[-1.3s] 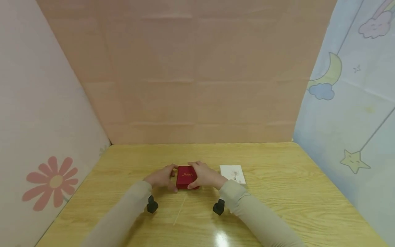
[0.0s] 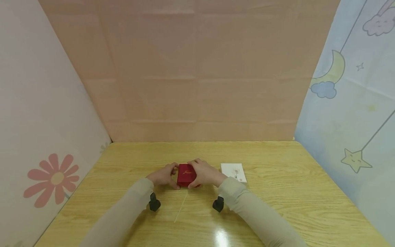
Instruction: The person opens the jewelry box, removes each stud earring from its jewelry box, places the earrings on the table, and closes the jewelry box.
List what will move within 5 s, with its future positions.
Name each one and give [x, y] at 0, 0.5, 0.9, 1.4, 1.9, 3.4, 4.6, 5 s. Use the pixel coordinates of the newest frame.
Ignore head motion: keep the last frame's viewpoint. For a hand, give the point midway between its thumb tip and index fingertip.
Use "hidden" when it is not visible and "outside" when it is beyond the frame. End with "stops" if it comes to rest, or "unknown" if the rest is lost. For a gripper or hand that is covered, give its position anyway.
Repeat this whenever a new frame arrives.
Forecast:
red jewelry box lid: [188, 174] [188, 174] [188, 174] [188, 173] [188, 174] [239, 158] [262, 172] [262, 172]
right hand: [189, 176] [183, 177] [182, 177] [182, 177] [182, 177] [237, 157] [258, 171] [259, 172]

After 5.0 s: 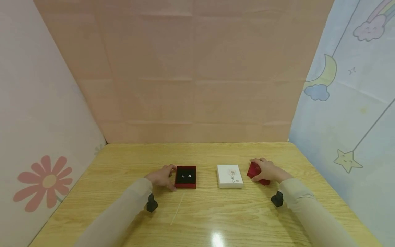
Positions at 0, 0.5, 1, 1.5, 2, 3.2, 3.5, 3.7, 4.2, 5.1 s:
right hand: [256, 172] [244, 151] [198, 159] [189, 175] [190, 178] stops

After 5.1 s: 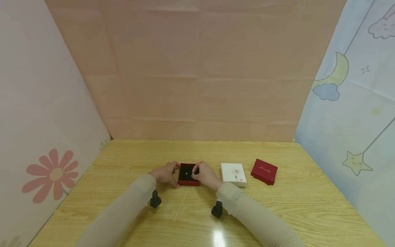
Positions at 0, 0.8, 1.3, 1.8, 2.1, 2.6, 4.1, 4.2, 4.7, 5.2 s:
small stud earring: [193, 174] [193, 174] [193, 174] [193, 173] [193, 172] [194, 166] [199, 196] stops
right hand: [194, 178] [195, 178] [194, 178] [194, 176] [194, 175] [196, 167] [203, 198] stops

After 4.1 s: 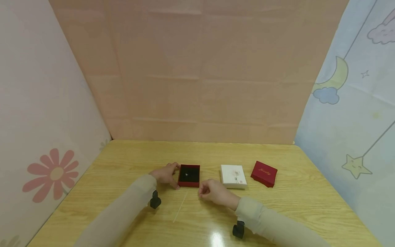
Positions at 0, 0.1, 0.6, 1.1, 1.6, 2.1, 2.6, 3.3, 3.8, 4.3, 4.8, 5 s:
right hand: [203, 199] [203, 199] [203, 199] [204, 199] [199, 176] [189, 171] [187, 176] stops

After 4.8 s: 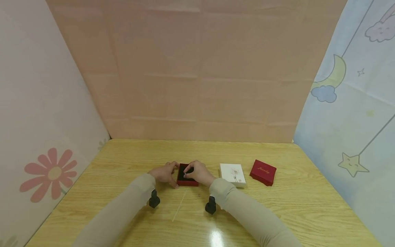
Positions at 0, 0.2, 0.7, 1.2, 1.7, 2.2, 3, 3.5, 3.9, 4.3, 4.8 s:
small stud earring: [185, 174] [184, 173] [185, 173] [185, 173] [186, 170] [195, 166] [198, 192] stops
right hand: [186, 177] [186, 177] [186, 177] [186, 176] [188, 173] [197, 167] [202, 196] stops

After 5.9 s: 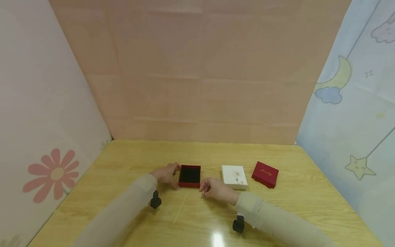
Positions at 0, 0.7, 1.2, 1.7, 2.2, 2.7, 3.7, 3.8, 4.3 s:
red jewelry box lid: [265, 174] [265, 174] [265, 174] [264, 174] [264, 174] [243, 154] [189, 168] [189, 170] [188, 177]
right hand: [204, 197] [210, 188] [247, 159] [262, 171] [263, 172] [241, 153] [185, 169] [185, 172] [184, 178]

